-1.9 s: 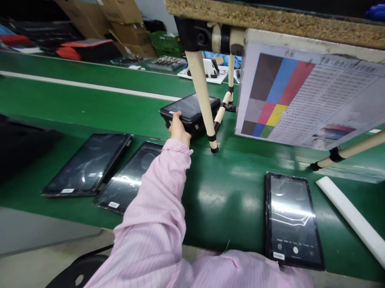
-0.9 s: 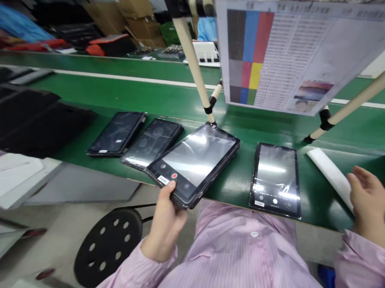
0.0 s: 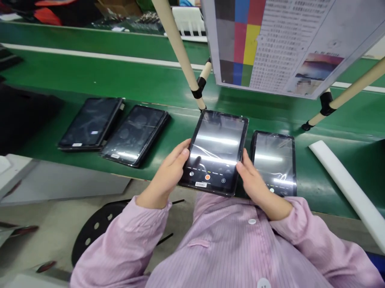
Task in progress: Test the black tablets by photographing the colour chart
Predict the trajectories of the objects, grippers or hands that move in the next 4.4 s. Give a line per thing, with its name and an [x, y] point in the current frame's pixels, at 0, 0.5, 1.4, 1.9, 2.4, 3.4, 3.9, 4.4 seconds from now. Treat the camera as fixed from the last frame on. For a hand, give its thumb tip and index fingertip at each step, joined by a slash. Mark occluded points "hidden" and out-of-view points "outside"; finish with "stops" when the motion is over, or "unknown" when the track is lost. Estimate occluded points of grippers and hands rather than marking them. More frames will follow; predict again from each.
black tablet with white label: [215, 152] [280, 162] [277, 165] stops
black tablet with white label: [210, 160] [214, 151] stops
white foam strip: [349, 188] [349, 188] [349, 188] [352, 192] [328, 179] [286, 157] [331, 180] [346, 183]
left hand: [189, 148]/[193, 141] [268, 184]/[257, 149] [260, 202]/[263, 160] [260, 205]/[266, 175] [201, 188]/[208, 181] [239, 202]/[246, 195] [269, 209]/[278, 199] [214, 192]/[223, 185]

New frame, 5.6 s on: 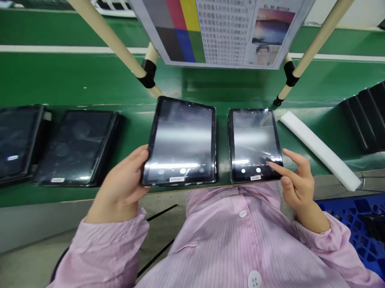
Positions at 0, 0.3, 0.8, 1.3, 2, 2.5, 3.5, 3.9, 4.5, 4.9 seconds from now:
black tablet with white label: [255, 144] [255, 144] [255, 144] [255, 144] [255, 144] [255, 144] [255, 144] [256, 145] [260, 143] [241, 103]
black tablet with white label: [182, 142] [180, 129] [221, 58] [233, 62] [206, 103] [205, 124] [193, 148] stops
left hand: [155, 147]/[160, 145] [141, 151]/[154, 136] [173, 171]/[114, 108] [227, 162]/[103, 115] [148, 145]/[133, 119] [159, 157]/[147, 135] [153, 146]/[160, 140] [245, 177]/[237, 154] [240, 160]/[231, 143] [218, 165]/[175, 128]
right hand: [283, 178]/[271, 164] [245, 165]/[236, 143] [283, 119]/[258, 113] [279, 121]/[254, 117] [280, 137]/[286, 44] [252, 118]/[268, 32] [282, 143]/[284, 132] [277, 159]/[281, 145] [289, 133]/[280, 130] [291, 140]/[280, 111]

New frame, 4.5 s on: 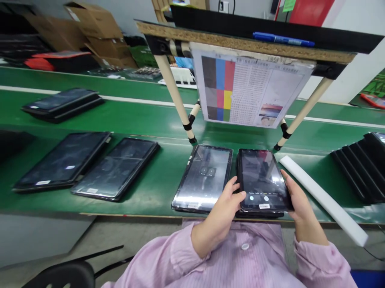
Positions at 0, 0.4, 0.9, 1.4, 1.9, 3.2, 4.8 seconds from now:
black tablet with white label: [262, 180] [249, 150] [240, 138] [240, 139] [227, 158] [257, 181] [259, 182]
left hand: [245, 192]/[238, 177] [230, 193]/[204, 162] [229, 191]/[186, 163] [231, 189]/[185, 162] [186, 176]/[189, 160] [205, 180]/[210, 168] [251, 197]/[243, 178]
right hand: [285, 174]/[279, 170] [283, 179]/[276, 158] [269, 161]/[247, 158] [270, 160]/[242, 158] [280, 173]/[254, 153] [260, 181]/[252, 179] [288, 172]/[276, 165]

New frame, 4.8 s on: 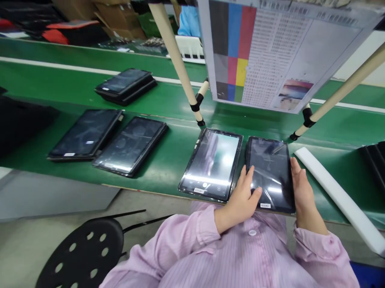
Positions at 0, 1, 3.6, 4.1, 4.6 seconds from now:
black tablet with white label: [269, 174] [208, 162] hidden hidden hidden
left hand: [259, 189]/[252, 168] [189, 151]/[195, 145] [279, 186]/[287, 189] [268, 194]/[277, 195] [210, 198]/[218, 191]
right hand: [305, 168]/[291, 158] [232, 151]/[237, 142] unknown

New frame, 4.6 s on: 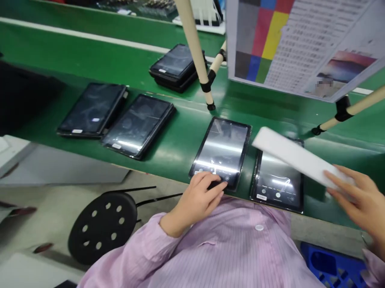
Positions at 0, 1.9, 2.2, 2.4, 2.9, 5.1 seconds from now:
white foam strip: hidden [309, 161] [335, 182] [350, 194] [358, 205] [358, 205]
black tablet with white label: [175, 62] [175, 62] [175, 62] [175, 62] [175, 62] [259, 98]
stack of black tablets: [177, 79] [177, 79] [177, 79] [177, 79] [177, 79] [255, 118]
left hand: [219, 190]/[228, 184] [217, 195]/[224, 185] [221, 193]/[226, 181] [219, 192]/[222, 178] [205, 181]/[197, 148] [235, 93]/[238, 102]

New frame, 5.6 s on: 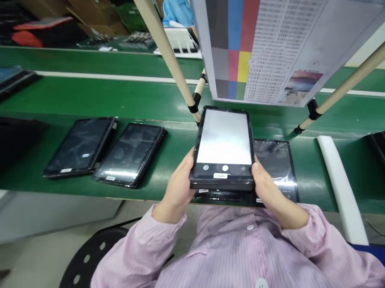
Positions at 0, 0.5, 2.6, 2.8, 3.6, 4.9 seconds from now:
white foam strip: [341, 188] [341, 188] hidden [282, 160] [281, 162] [291, 162]
black tablet with white label: [224, 144] [222, 164] [275, 167] stops
stack of black tablets: [222, 181] [217, 201] [220, 164] stops
left hand: [193, 152]/[203, 144] [184, 180]/[198, 163] [211, 207]/[214, 192] [216, 211]/[219, 193] [272, 209]/[279, 196] [263, 202]/[279, 187]
right hand: [254, 159]/[247, 150] [243, 190]/[245, 162] unknown

